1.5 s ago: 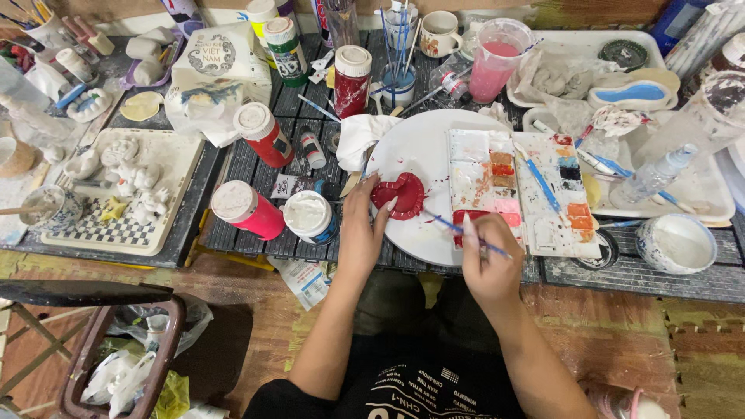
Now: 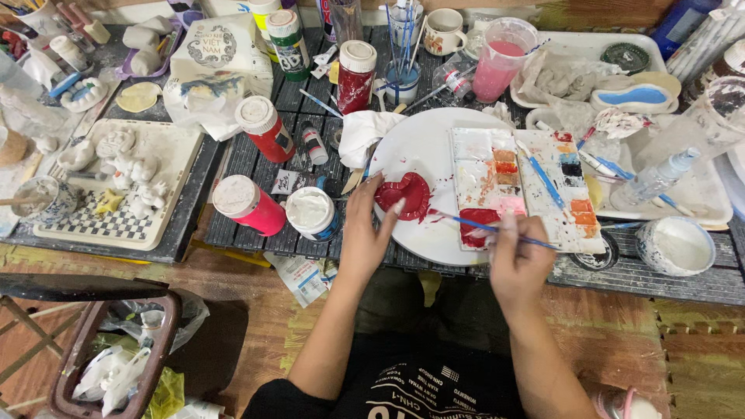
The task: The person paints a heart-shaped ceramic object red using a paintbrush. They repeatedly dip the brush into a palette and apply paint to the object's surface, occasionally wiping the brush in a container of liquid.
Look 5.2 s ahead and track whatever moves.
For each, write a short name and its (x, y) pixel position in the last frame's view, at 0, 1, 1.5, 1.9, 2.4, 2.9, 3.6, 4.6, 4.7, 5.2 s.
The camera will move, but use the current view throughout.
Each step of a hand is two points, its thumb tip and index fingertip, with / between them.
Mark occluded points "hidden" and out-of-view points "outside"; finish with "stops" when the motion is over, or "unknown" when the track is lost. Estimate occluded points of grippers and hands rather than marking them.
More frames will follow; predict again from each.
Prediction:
thin dark blue paintbrush: (495, 229) (523, 223) (448, 214) (446, 216) (459, 214) (443, 215) (501, 218) (557, 242) (554, 238) (529, 259)
left hand: (401, 208)/(378, 175) (406, 232)/(380, 181) (404, 228)/(380, 182) (406, 229)/(380, 182) (406, 229)/(376, 181) (406, 230)/(379, 182) (388, 207)/(377, 176) (410, 187)/(413, 168) (419, 189)/(419, 174) (431, 174)/(433, 162)
right hand: (505, 219)/(501, 237) (535, 225)/(542, 230) (455, 220)/(460, 218) (458, 221)/(462, 219) (460, 215)/(467, 215) (452, 222)/(458, 218) (512, 220)/(518, 220) (583, 251)/(594, 244) (580, 247)/(596, 238) (570, 293)/(588, 258)

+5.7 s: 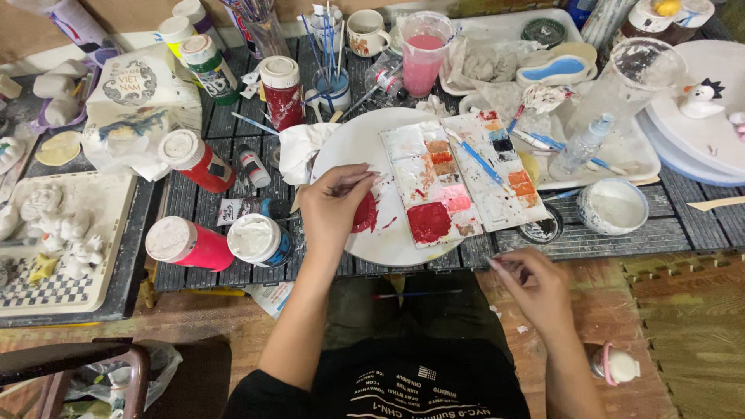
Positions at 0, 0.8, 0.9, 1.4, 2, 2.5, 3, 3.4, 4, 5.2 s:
thin dark blue paintbrush: (417, 293) (413, 292) (418, 296) (429, 177) (443, 31) (439, 13) (434, 13) outside (433, 5) (430, 20)
left hand: (371, 178)/(366, 165) (365, 190)/(360, 176) (356, 189)/(354, 173) (363, 104)/(363, 87) (422, 78)/(402, 11) (434, 63)/(408, 15) (434, 64)/(406, 15) stops
right hand: (495, 268)/(499, 258) (438, 296)/(432, 282) (442, 300)/(438, 289) (561, 97)/(565, 93) (461, 24)/(459, 20) outside/(451, 4) outside outside outside (428, 4)/outside

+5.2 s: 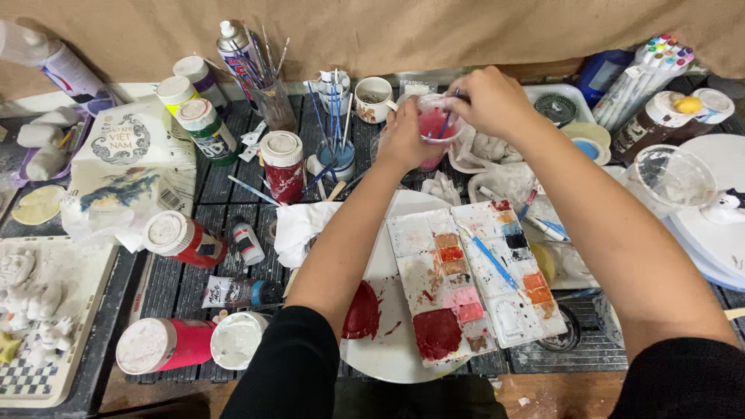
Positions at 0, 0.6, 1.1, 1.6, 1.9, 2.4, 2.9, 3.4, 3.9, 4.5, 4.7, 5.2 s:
crumpled white tissue: (302, 229) (302, 229) (302, 229) (302, 229) (302, 229) (302, 229) (302, 229) (302, 229) (359, 199) (280, 229) (315, 305) (260, 380)
left hand: (446, 150)/(415, 96) (445, 151)/(414, 95) (436, 141)/(414, 95) (448, 152)/(414, 96) (449, 153)/(414, 95) (446, 153)/(415, 95) (447, 153)/(413, 96) (411, 97)/(409, 76) (301, 177)/(307, 175) (304, 268)/(314, 236) (289, 293)/(310, 286) (221, 358)/(231, 287)
right hand: (446, 98)/(457, 90) (451, 89)/(466, 84) (451, 99)/(462, 93) (453, 89)/(466, 85) (448, 102)/(455, 97) (455, 100)/(464, 94) (459, 87)/(467, 82) (551, 52)/(583, 7) (378, 205)/(381, 178) (312, 271)/(319, 265) (349, 325)/(371, 295) (291, 371)/(258, 364)

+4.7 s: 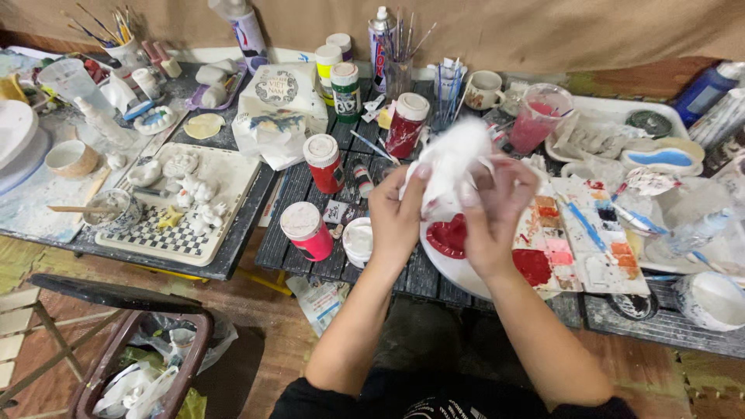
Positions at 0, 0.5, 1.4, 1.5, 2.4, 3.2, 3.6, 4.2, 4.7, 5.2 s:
red ceramic heart: (449, 236) (449, 236) (449, 236) (449, 236) (449, 236) (438, 243) (429, 236) (422, 227) (440, 213) (475, 191)
crumpled white tissue: (452, 166) (389, 228) (355, 261) (353, 260) (377, 177) (363, 192) stops
left hand: (420, 172)/(429, 178) (372, 200)/(380, 161) (320, 213)/(347, 176) (316, 214)/(346, 176) (378, 169)/(375, 165) (391, 244)/(399, 234) (388, 249)/(395, 238) (386, 248)/(389, 235) (389, 249)/(393, 230) (388, 244)/(398, 230)
right hand: (468, 190)/(493, 164) (402, 238)/(390, 216) (369, 272)/(352, 266) (369, 271)/(351, 268) (595, 268)/(600, 258) (443, 276)/(435, 215) (442, 266)/(429, 211) (438, 260)/(432, 215) (446, 247)/(485, 190) (505, 199)/(477, 179)

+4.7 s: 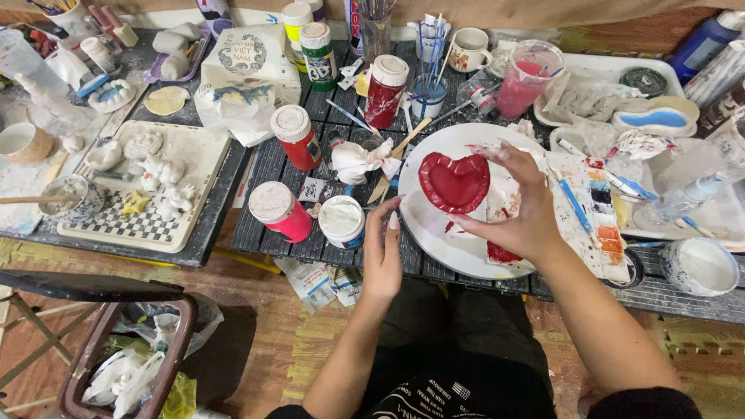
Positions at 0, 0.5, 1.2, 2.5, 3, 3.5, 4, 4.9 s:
red ceramic heart: (454, 183) (489, 156) (510, 171) (709, 203) (691, 249) (634, 221) (570, 155) (514, 242)
white folding paint palette: (556, 213) (556, 213) (556, 213) (556, 213) (556, 213) (552, 203) (495, 160) (484, 154)
light blue craft tool: (572, 201) (572, 201) (572, 201) (572, 201) (572, 201) (571, 193) (512, 146) (502, 143)
left hand: (392, 221)/(396, 201) (390, 216)/(400, 200) (407, 212)/(414, 192) (469, 233)/(472, 203) (438, 218)/(436, 188) (487, 248)/(470, 188) (484, 246)/(467, 191) (468, 240)/(473, 212)
right hand: (454, 219)/(500, 155) (521, 165)/(488, 143) (561, 189)/(504, 149) (732, 241)/(711, 207) (710, 280)/(704, 250) (639, 245)/(647, 233) (577, 178)/(586, 167) (510, 273)/(545, 224)

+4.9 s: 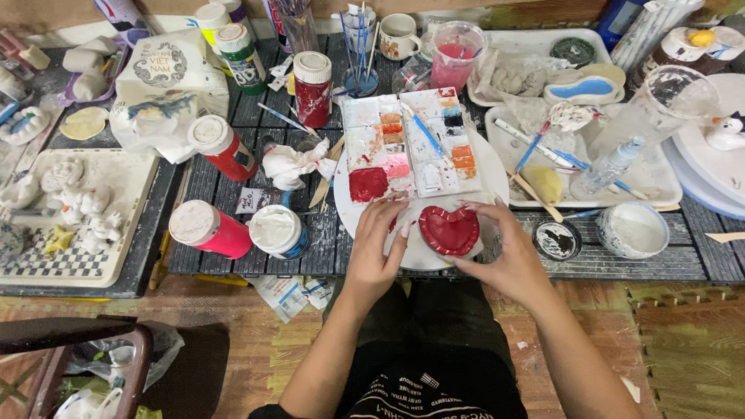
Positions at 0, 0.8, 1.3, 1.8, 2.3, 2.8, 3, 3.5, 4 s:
blue paintbrush with red-stained end: (532, 147) (532, 147) (532, 147) (528, 155) (555, 139) (579, 158) (581, 169) (567, 145) (514, 164)
left hand: (404, 233)/(404, 205) (433, 254)/(421, 198) (440, 256)/(432, 196) (435, 247)/(423, 198) (396, 218)/(397, 187) (391, 217)/(394, 187) (388, 217)/(391, 187) (394, 215)/(388, 188) (386, 220)/(372, 197)
right hand: (450, 260)/(476, 208) (549, 219)/(550, 209) (547, 179)/(547, 171) (536, 162)/(528, 154) (545, 143)/(548, 134) (604, 151)/(611, 136) (603, 162)/(609, 148) (570, 153)/(582, 144) (542, 164)/(536, 153)

